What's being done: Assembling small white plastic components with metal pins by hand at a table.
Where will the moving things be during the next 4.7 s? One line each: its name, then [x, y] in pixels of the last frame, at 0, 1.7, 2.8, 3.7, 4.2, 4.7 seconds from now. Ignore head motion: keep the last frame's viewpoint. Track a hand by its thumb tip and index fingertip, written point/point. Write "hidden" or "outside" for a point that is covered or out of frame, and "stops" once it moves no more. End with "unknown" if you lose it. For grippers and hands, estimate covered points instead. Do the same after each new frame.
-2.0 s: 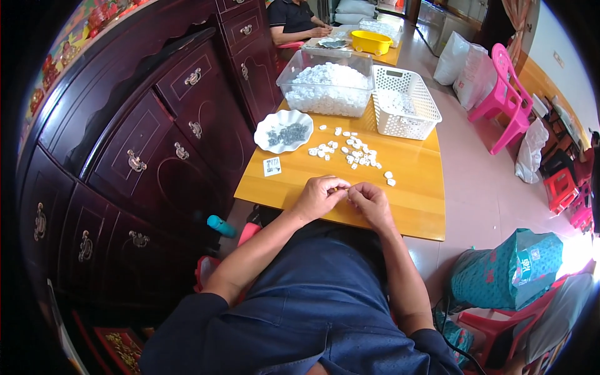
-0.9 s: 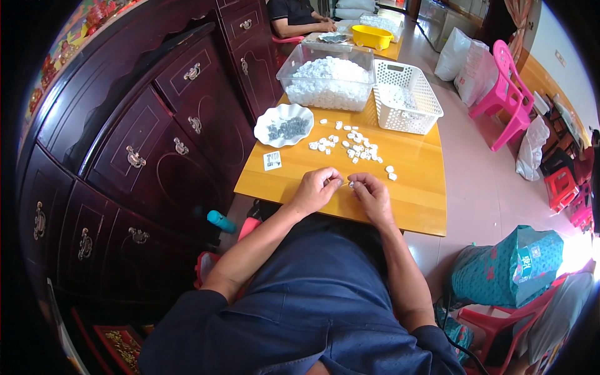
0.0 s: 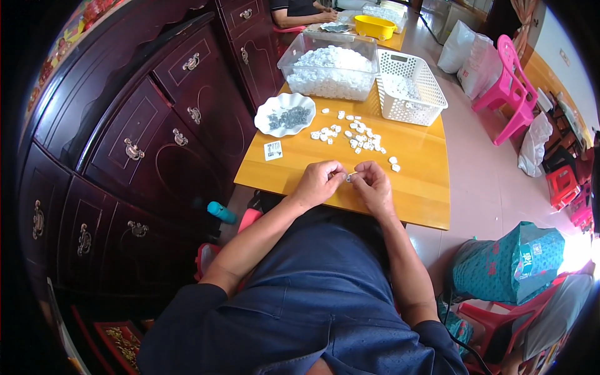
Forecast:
round white plastic housing: [315, 135] [315, 135] [310, 141] [327, 158] [326, 165] [333, 168]
left hand: [344, 174]/[343, 174] [323, 149]/[324, 137] [307, 145]/[309, 140] [323, 158]/[327, 155] [327, 168]/[332, 164] [330, 168]/[336, 163]

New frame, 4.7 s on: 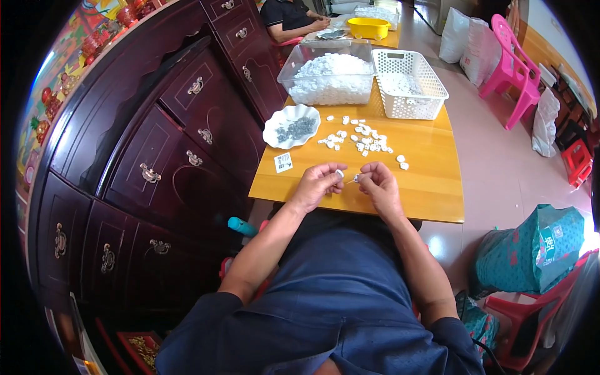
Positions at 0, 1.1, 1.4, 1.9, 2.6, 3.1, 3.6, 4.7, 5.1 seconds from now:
round white plastic housing: [339, 173] [346, 175] [348, 177] [348, 179] [349, 177] [348, 180] [348, 180] [390, 170] [403, 167]
left hand: [339, 174]/[344, 168] [342, 175]/[348, 169] [344, 178]/[350, 171] [345, 178]/[351, 172] [351, 185]/[352, 168] [351, 186]/[352, 173] [351, 186]/[351, 173] [330, 171]/[328, 158] [329, 150]/[329, 142]
right hand: [360, 177]/[363, 172] [356, 180]/[360, 174] [356, 180]/[359, 175] [354, 179]/[356, 176] [355, 177]/[360, 171] [356, 175]/[357, 173] [355, 176]/[358, 175] [400, 165]/[401, 163] [414, 167]/[416, 161]

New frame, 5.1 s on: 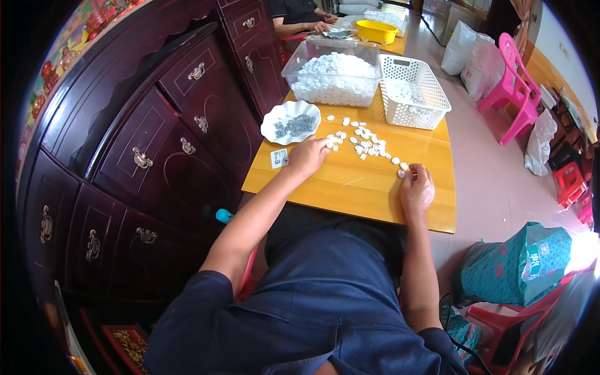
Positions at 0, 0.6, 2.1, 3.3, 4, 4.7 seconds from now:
round white plastic housing: [329, 144] [347, 164] [363, 172] [355, 177] hidden hidden
left hand: [327, 150]/[327, 142] [344, 160]/[345, 168] [360, 182]/[364, 173] [350, 171]/[355, 176] [373, 172]/[372, 169] [399, 159]/[400, 159]
right hand: [410, 174]/[412, 169] [370, 175]/[372, 169] [368, 172]/[361, 179] [360, 177]/[356, 181] [396, 167]/[395, 170] [421, 164]/[421, 167]

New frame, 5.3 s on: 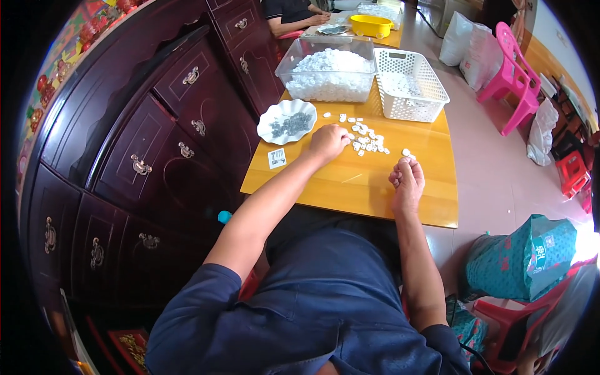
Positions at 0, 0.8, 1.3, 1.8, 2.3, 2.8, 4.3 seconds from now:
left hand: [349, 138]/[346, 139] [348, 146]/[353, 144] [352, 155]/[357, 154] [353, 153]/[354, 153] [349, 150]/[356, 146] [351, 156]/[360, 150] [346, 163]/[344, 161]
right hand: [403, 158]/[404, 163] [389, 162]/[389, 165] [389, 160]/[389, 163] [386, 161]/[385, 164] [384, 161]/[383, 164] [377, 165]/[377, 166] [367, 178]/[371, 178]

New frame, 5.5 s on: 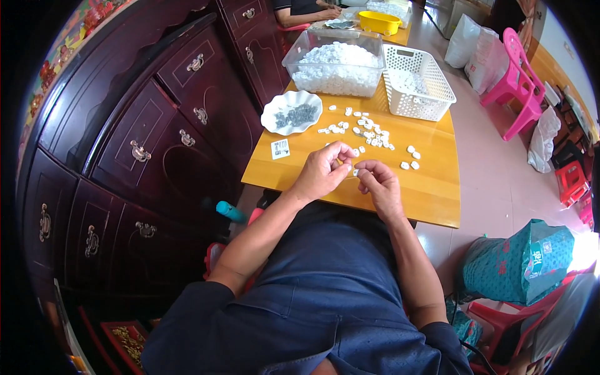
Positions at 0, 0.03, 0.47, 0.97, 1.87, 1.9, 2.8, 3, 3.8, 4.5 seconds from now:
small white insert with metal pins: [355, 172] [355, 173] [354, 175] [353, 176] [353, 174] [353, 174] [357, 171] [369, 165] [386, 158] [382, 159]
left hand: [349, 164]/[351, 158] [349, 165]/[350, 158] [349, 168]/[351, 160] [348, 168]/[350, 160] [346, 171]/[353, 157] [346, 170]/[352, 156] [351, 172]/[350, 173] [327, 157]/[328, 152] [355, 153]/[357, 147] [350, 153]/[345, 150]
right hand: [361, 171]/[357, 167] [361, 171]/[357, 167] [360, 171]/[359, 166] [359, 174]/[361, 168] [357, 173]/[362, 170] [358, 172]/[363, 169] [360, 169]/[363, 164] [368, 164]/[372, 160] [388, 158]/[389, 156] [384, 160]/[384, 158]

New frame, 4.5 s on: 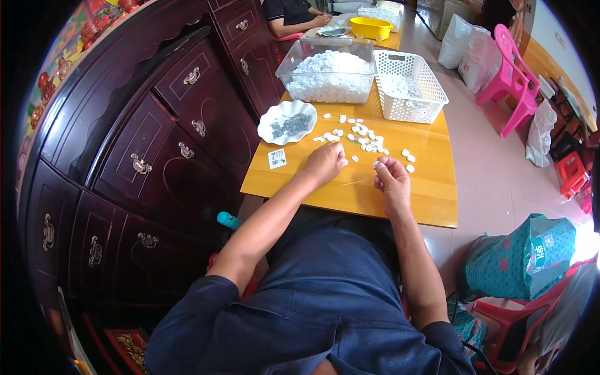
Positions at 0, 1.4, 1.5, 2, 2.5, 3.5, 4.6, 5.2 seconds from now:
small white insert with metal pins: [376, 164] [358, 174] [357, 174] [353, 176] [351, 178] stops
round white plastic housing: [344, 161] [333, 163] [333, 162] [336, 168] [341, 171] [342, 173] [346, 176] [347, 178]
left hand: [345, 160]/[340, 156] [333, 164]/[337, 162] [333, 163]/[336, 162] [337, 170]/[341, 163] [341, 175]/[346, 165] [342, 177]/[347, 167] [349, 184]/[352, 169] [350, 184]/[351, 170]
right hand: [378, 164]/[378, 162] [360, 173]/[361, 170] [359, 174]/[360, 171] [355, 175]/[355, 172] [354, 177]/[354, 173] [353, 177]/[352, 175] [352, 176]/[354, 173] [357, 173]/[357, 171]

